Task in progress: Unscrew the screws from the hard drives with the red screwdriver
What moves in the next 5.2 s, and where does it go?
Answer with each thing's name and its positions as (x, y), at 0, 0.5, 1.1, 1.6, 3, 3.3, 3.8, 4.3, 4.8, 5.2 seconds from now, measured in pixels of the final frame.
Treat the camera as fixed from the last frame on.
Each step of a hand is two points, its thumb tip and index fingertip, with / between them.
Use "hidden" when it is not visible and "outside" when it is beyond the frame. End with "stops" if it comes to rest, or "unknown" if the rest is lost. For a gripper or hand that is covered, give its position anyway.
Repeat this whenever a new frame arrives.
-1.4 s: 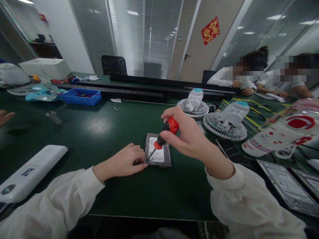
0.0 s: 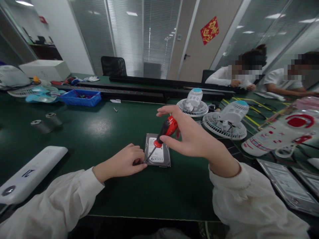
right hand: (160, 137)/(157, 115) (163, 142)/(158, 123) (162, 134)/(155, 118) (161, 134)/(161, 119) (158, 133)/(159, 118) (159, 137)/(156, 117) (159, 137)/(161, 124) (155, 137)/(162, 121) (161, 130)/(158, 120) (160, 137)/(159, 124)

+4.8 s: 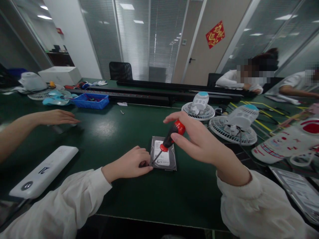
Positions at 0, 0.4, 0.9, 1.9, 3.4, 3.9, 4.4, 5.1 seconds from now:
right hand: (169, 134)/(165, 124) (167, 140)/(167, 128) (171, 143)/(164, 119) (165, 142)/(168, 120) (168, 141)/(168, 120) (174, 137)/(168, 121) (173, 143)/(167, 124) (167, 140)/(167, 126)

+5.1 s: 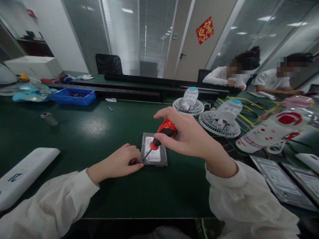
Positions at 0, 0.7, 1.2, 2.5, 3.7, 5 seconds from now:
red and black screwdriver: (157, 141) (157, 140) (157, 140) (157, 140) (168, 134) (183, 161)
right hand: (155, 135)/(154, 121) (154, 137)/(153, 114) (163, 135)/(153, 119) (156, 134)/(156, 125) (170, 124)/(172, 121) (181, 171)/(180, 168)

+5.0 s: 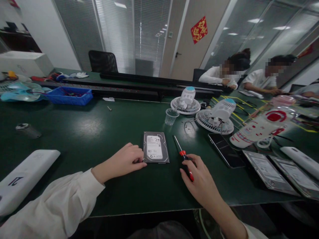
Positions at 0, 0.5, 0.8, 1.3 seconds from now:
right hand: (182, 167)/(182, 165) (197, 134)/(195, 134) (182, 129)/(184, 125) (181, 130)/(183, 125)

